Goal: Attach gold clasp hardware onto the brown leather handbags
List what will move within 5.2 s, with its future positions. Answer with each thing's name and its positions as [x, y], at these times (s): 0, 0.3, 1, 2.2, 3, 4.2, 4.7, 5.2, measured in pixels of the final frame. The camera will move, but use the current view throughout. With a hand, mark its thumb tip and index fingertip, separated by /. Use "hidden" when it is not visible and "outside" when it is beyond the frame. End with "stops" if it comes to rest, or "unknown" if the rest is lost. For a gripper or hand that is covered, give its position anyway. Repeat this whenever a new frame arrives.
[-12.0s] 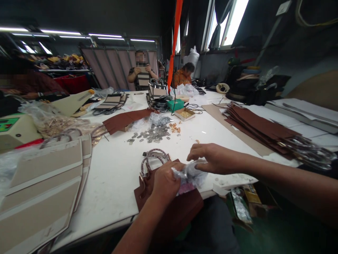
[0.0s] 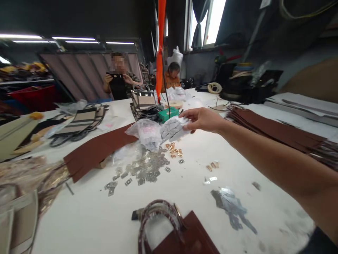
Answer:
white tissue packet of clasps: [173, 129] [208, 141] [202, 154] [206, 150] [207, 152] [217, 150] [212, 152] [225, 146]
right hand: [183, 129]/[177, 119] [220, 155]/[211, 149] [211, 150]/[209, 148] [219, 147]/[214, 145] [216, 145]/[214, 149] [225, 143]/[218, 141] [214, 148]/[214, 148] [230, 136]/[225, 132]

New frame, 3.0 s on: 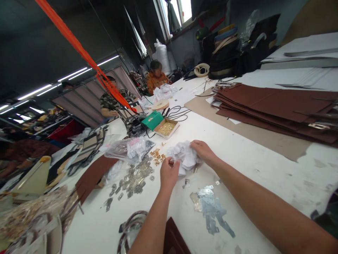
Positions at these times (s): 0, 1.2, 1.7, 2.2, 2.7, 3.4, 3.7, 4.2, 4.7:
white tissue packet of clasps: [182, 157] [184, 156] [184, 156] [194, 148] [190, 163] [191, 158] [189, 163] [180, 153] [185, 147]
left hand: [178, 161]/[173, 158] [168, 150]/[169, 152] [196, 162]/[197, 161] [194, 175]/[191, 171] [172, 167]/[168, 164] [192, 161]/[193, 157] [190, 173]/[188, 166] [166, 153]/[177, 158] [181, 158]/[179, 154]
right hand: [191, 147]/[190, 151] [194, 145]/[187, 144] [187, 151]/[189, 150] [196, 137]/[194, 132] [190, 150]/[185, 151] [185, 151]/[189, 157] [187, 149]/[192, 155] [174, 140]/[182, 145] [175, 133]/[183, 138]

